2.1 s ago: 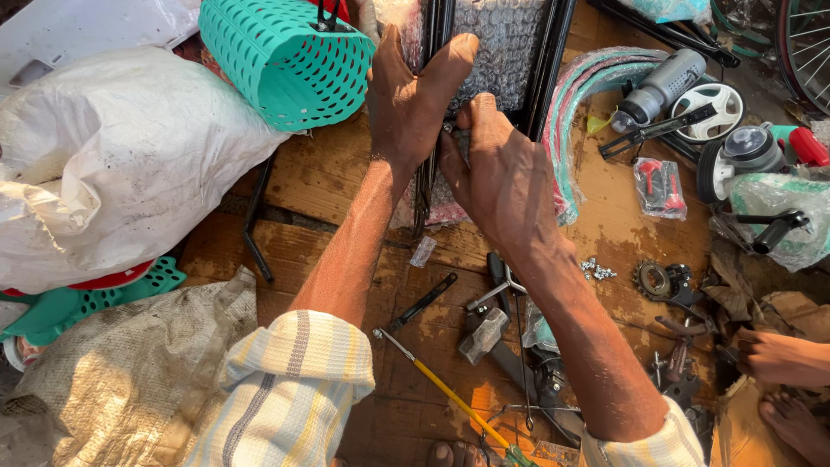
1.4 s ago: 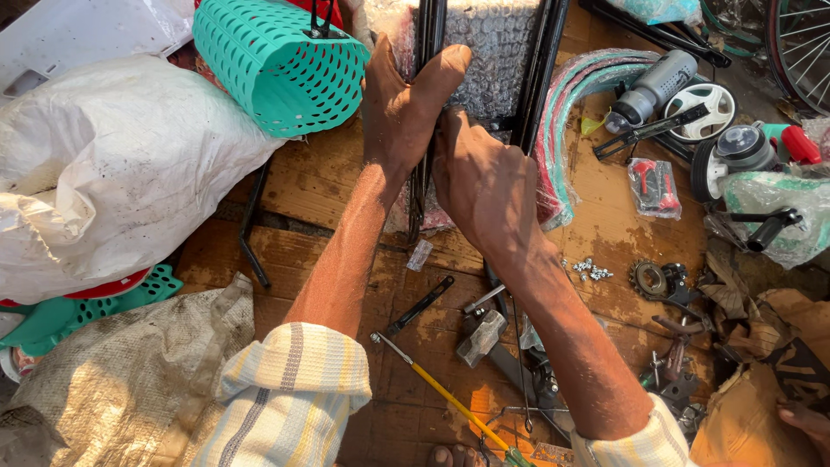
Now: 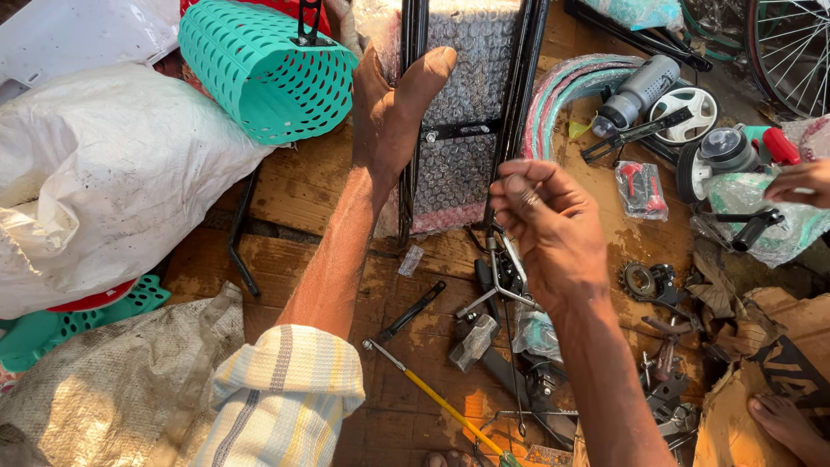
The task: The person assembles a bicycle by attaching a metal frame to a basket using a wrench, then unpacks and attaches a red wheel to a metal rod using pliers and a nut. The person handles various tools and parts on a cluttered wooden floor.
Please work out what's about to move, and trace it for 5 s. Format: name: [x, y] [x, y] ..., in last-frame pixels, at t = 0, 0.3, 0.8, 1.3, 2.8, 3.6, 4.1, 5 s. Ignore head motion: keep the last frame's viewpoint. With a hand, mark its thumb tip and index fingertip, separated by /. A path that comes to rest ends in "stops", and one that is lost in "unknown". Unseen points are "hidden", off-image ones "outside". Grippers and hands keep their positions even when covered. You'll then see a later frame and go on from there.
small silver nut: [503, 182] [514, 136] [486, 126] [485, 124] [488, 127] hidden hidden hidden
left hand: [446, 68]/[433, 46] [443, 76]/[432, 49] [437, 75]/[426, 51] [430, 73]/[428, 57] [441, 66]/[402, 39] [443, 71]/[426, 55] [441, 78]/[434, 61] [441, 80]/[431, 56]
right hand: [511, 178]/[508, 165] [520, 143]/[519, 121] [488, 133]/[497, 121] [487, 133]/[496, 130] [480, 146]/[498, 126] [487, 145]/[499, 125] [477, 141]/[492, 141] [499, 109]/[514, 91]

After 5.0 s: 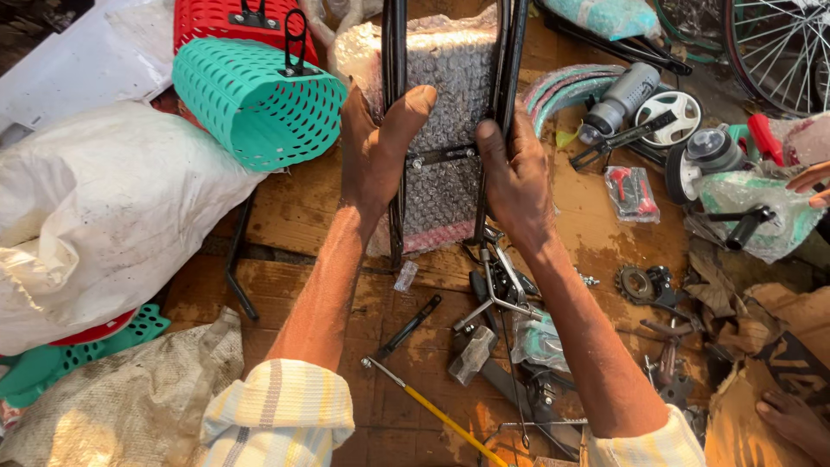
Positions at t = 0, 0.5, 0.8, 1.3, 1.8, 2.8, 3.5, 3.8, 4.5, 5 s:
black metal carrier rack with bubble-wrapped seat: [445, 136] [446, 114] [446, 122] [444, 146] [441, 141] [439, 142] [444, 145] [444, 145] [453, 145] [453, 118]
Y-shaped socket wrench: [493, 300] [493, 300] [493, 300] [493, 300] [487, 298] [565, 208] [537, 194] [539, 189] [499, 227] [490, 199]
left hand: [424, 100]/[414, 78] [418, 108]/[414, 84] [422, 104]/[412, 78] [420, 106]/[410, 76] [421, 85]/[398, 67] [411, 96]/[401, 94] [409, 109]/[395, 82] [422, 103]/[404, 87] [443, 114]/[408, 94] [438, 96]/[354, 56]
right hand: [481, 125]/[495, 107] [418, 173]/[429, 163] [414, 164]/[434, 168] [476, 193]/[477, 213] [485, 290]/[500, 276] [567, 195]/[559, 188] [486, 173]/[480, 175] [497, 166]/[485, 157] [520, 249]/[506, 194] [501, 206]/[485, 185]

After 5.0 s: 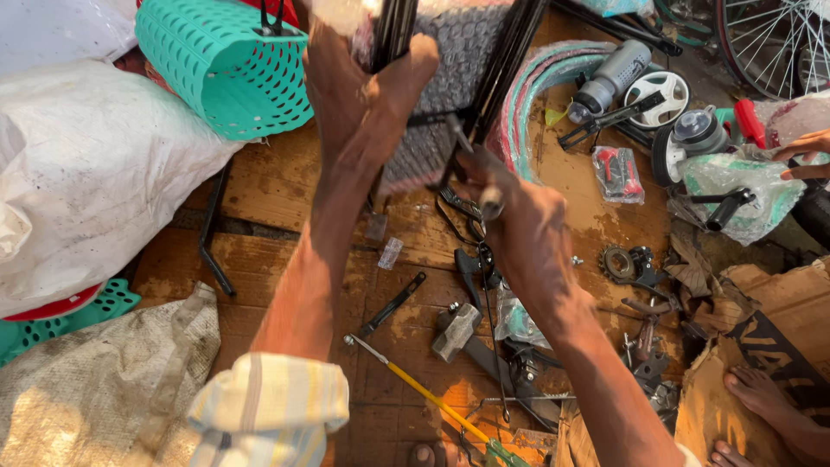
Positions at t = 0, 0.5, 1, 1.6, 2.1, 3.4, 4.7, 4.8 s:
black metal carrier rack with bubble-wrapped seat: [441, 91] [419, 84] [427, 85] [425, 84] [431, 85] [435, 85] [428, 77] [432, 73]
Y-shaped socket wrench: [477, 169] [456, 155] [482, 150] [480, 156] [467, 151] [426, 184] [419, 185] [418, 185]
left hand: [425, 66]/[337, 20] [401, 47]/[379, 38] [419, 66]/[354, 50] [411, 55]/[357, 52] [420, 63]/[353, 51] [420, 75]/[377, 65] [402, 113]/[355, 78] [400, 113]/[349, 76]
right hand: [488, 183]/[472, 161] [479, 160]/[487, 175] [487, 147]/[478, 170] [487, 171]/[490, 140] [489, 150]/[458, 168] [444, 154]/[425, 164] [449, 193]/[450, 193] [418, 207]/[452, 179]

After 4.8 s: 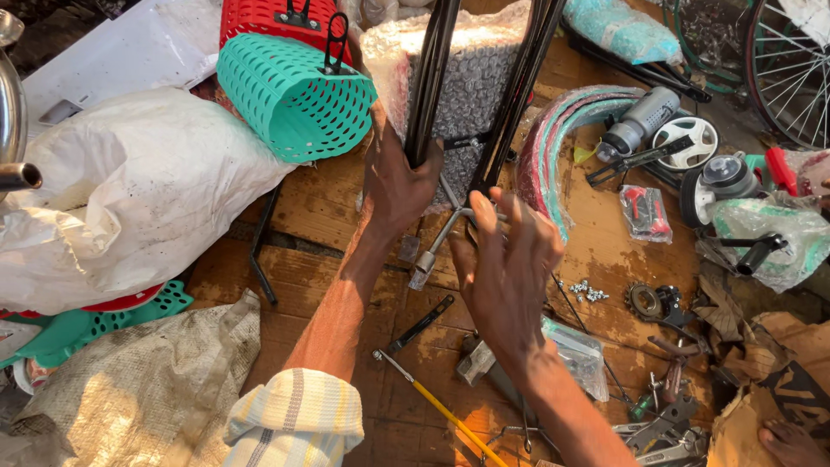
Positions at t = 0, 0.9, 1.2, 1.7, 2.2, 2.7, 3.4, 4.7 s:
black metal carrier rack with bubble-wrapped seat: [469, 110] [472, 119] [475, 122] [478, 127] [477, 125] [478, 128] [479, 126] [484, 131]
Y-shaped socket wrench: [459, 211] [510, 213] [510, 212] [498, 184] [520, 211] [511, 222] [528, 218] [501, 223]
left hand: [438, 145]/[393, 110] [454, 173]/[376, 122] [444, 176]/[385, 137] [442, 188]/[377, 127] [441, 172]/[370, 123] [437, 182]/[376, 127] [440, 181]/[372, 126] [440, 187]/[375, 133]
right hand: [453, 232]/[487, 208] [493, 200]/[476, 207] [498, 193]/[506, 208] [499, 172]/[494, 189] [506, 183]/[502, 204] [492, 191]/[513, 197] [519, 181]/[504, 208] [494, 191]/[516, 203]

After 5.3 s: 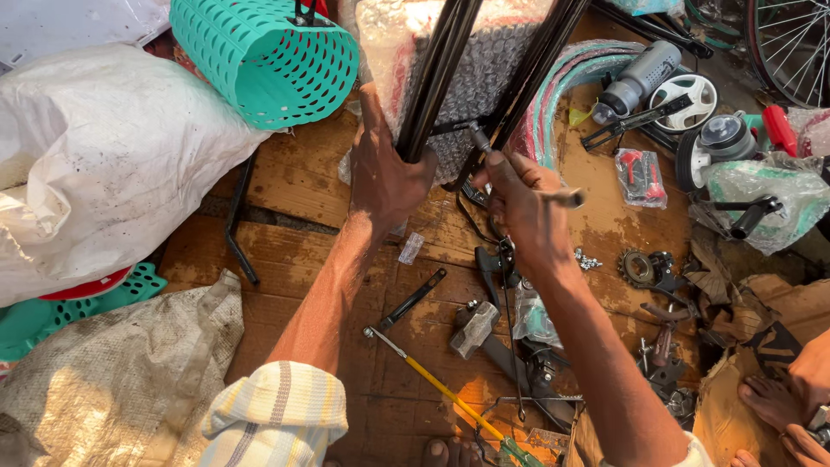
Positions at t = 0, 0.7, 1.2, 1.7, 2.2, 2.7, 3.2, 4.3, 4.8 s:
black metal carrier rack with bubble-wrapped seat: [472, 88] [475, 91] [479, 88] [475, 85] [481, 94] [487, 91] [468, 92] [470, 95] [469, 107]
Y-shaped socket wrench: [521, 188] [501, 196] [515, 186] [470, 207] [457, 224] [511, 201] [501, 202] [487, 190] [523, 211]
left hand: [427, 148]/[354, 85] [429, 155]/[358, 92] [432, 154]/[358, 94] [439, 144]/[388, 91] [431, 186]/[382, 109] [420, 163]/[370, 82] [410, 165]/[359, 89] [412, 171]/[373, 99] [407, 167]/[352, 97]
right hand: [510, 147]/[492, 180] [485, 155]/[511, 167] [504, 139]/[496, 175] [451, 167]/[455, 166] [449, 170]/[460, 183] [463, 172]/[444, 195] [489, 158]/[498, 184] [476, 148]/[482, 183] [476, 174]/[466, 203]

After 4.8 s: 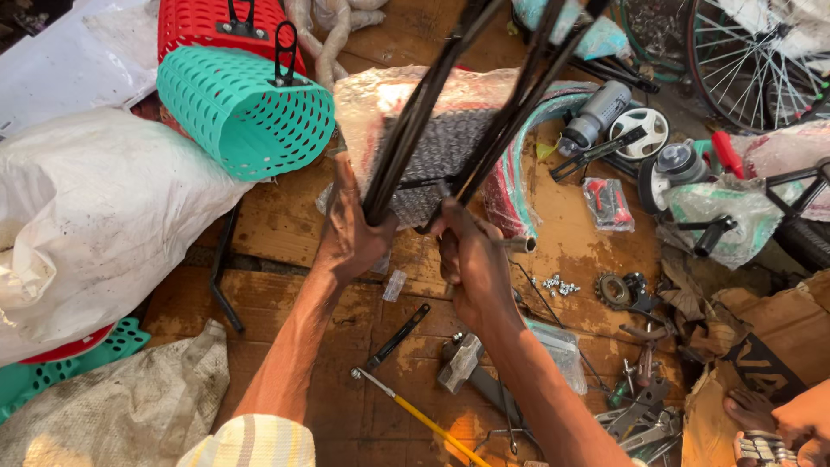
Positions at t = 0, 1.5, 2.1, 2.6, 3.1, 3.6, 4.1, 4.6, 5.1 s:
black metal carrier rack with bubble-wrapped seat: [441, 149] [691, 73] outside [603, 6] hidden hidden hidden hidden hidden
Y-shaped socket wrench: [499, 243] [478, 300] stops
bundle of plastic-wrapped red and teal mudguards: [511, 156] [511, 156] [511, 156] [511, 156] [520, 139] [497, 121] [304, 203] [321, 192] [329, 147]
left hand: [387, 206]/[331, 145] [428, 198]/[390, 171] [438, 228]/[386, 192] [435, 228]/[385, 194] [432, 211]/[387, 178] [365, 151]/[393, 164] [316, 178]/[289, 176] [337, 171]/[284, 146] [318, 196]/[275, 173]
right hand: [452, 210]/[445, 238] [703, 137]/[739, 125] [624, 13]/outside [605, 37]/outside [497, 170]/[537, 129] [481, 215]/[512, 143] [401, 288]/[399, 260] [557, 189]/[564, 189] [566, 134]/[589, 128]

